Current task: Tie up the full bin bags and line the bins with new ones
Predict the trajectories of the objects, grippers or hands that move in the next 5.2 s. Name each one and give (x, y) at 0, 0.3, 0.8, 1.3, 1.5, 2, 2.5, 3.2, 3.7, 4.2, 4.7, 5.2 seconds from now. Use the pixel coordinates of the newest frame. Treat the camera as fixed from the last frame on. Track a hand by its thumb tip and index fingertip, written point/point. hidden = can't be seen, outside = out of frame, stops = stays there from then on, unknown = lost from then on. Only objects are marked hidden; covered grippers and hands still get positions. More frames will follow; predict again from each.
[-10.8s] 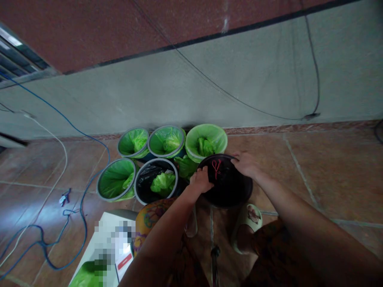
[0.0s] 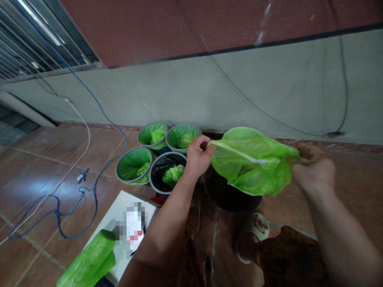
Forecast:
green bin bag: (253, 163) (247, 163) (259, 168) (242, 172) (238, 173) (245, 183) (245, 178) (245, 187) (245, 187) (242, 189) stops
left hand: (215, 143)/(211, 147) (229, 147)/(224, 150) (243, 158)/(238, 155) (196, 136)/(198, 131) (199, 138)/(202, 136) (232, 157)/(237, 157) (205, 155)/(209, 152) (222, 158)/(225, 149) (221, 159)/(229, 157) (219, 167)/(223, 167) (228, 162)/(230, 163) (216, 157)/(217, 157)
right hand: (288, 158)/(292, 147) (246, 163)/(255, 142) (292, 149)/(286, 144) (260, 160)/(253, 162) (256, 168)/(254, 166) (246, 156)/(241, 159) (270, 164)/(267, 168) (247, 164)/(244, 165) (248, 161)/(243, 163) (253, 163)/(249, 162) (247, 167)/(248, 168) (258, 171)/(256, 170)

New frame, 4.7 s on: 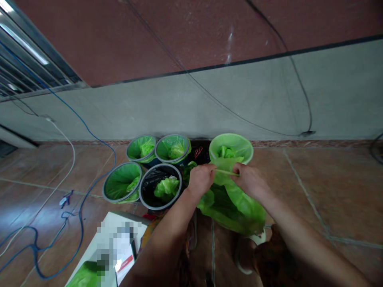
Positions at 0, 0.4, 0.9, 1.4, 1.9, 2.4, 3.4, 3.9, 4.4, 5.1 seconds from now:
green bin bag: (230, 199) (230, 198) (233, 198) (231, 195) (232, 200) (229, 201) (230, 196) (214, 190) (219, 195) (217, 195)
left hand: (214, 171)/(217, 172) (202, 167)/(204, 167) (203, 172)/(207, 170) (196, 171)/(198, 170) (210, 175)/(212, 164) (202, 166)/(205, 162) (202, 177)/(200, 179) (200, 179)/(199, 183) (201, 176)/(201, 173) (197, 173)/(199, 173)
right hand: (232, 175)/(233, 175) (243, 177)/(242, 176) (239, 164)/(233, 163) (251, 177)/(250, 168) (229, 172)/(227, 173) (223, 180)/(225, 163) unknown

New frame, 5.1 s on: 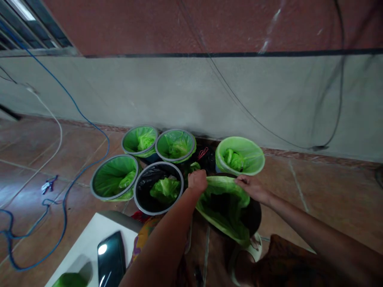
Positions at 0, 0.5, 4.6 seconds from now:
left hand: (203, 179)/(205, 179) (205, 176)/(207, 176) (220, 241)/(220, 240)
right hand: (234, 181)/(236, 187) (241, 177)/(240, 181) (243, 237)/(247, 238)

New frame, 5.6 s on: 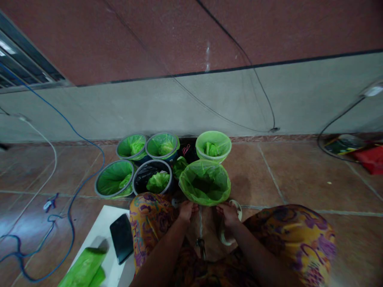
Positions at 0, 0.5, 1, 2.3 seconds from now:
left hand: (195, 201)/(195, 203) (185, 196)/(188, 198) (192, 193)/(188, 191) (194, 160)/(196, 161)
right hand: (216, 202)/(220, 205) (229, 196)/(229, 197) (221, 192)/(223, 191) (209, 158)/(208, 161)

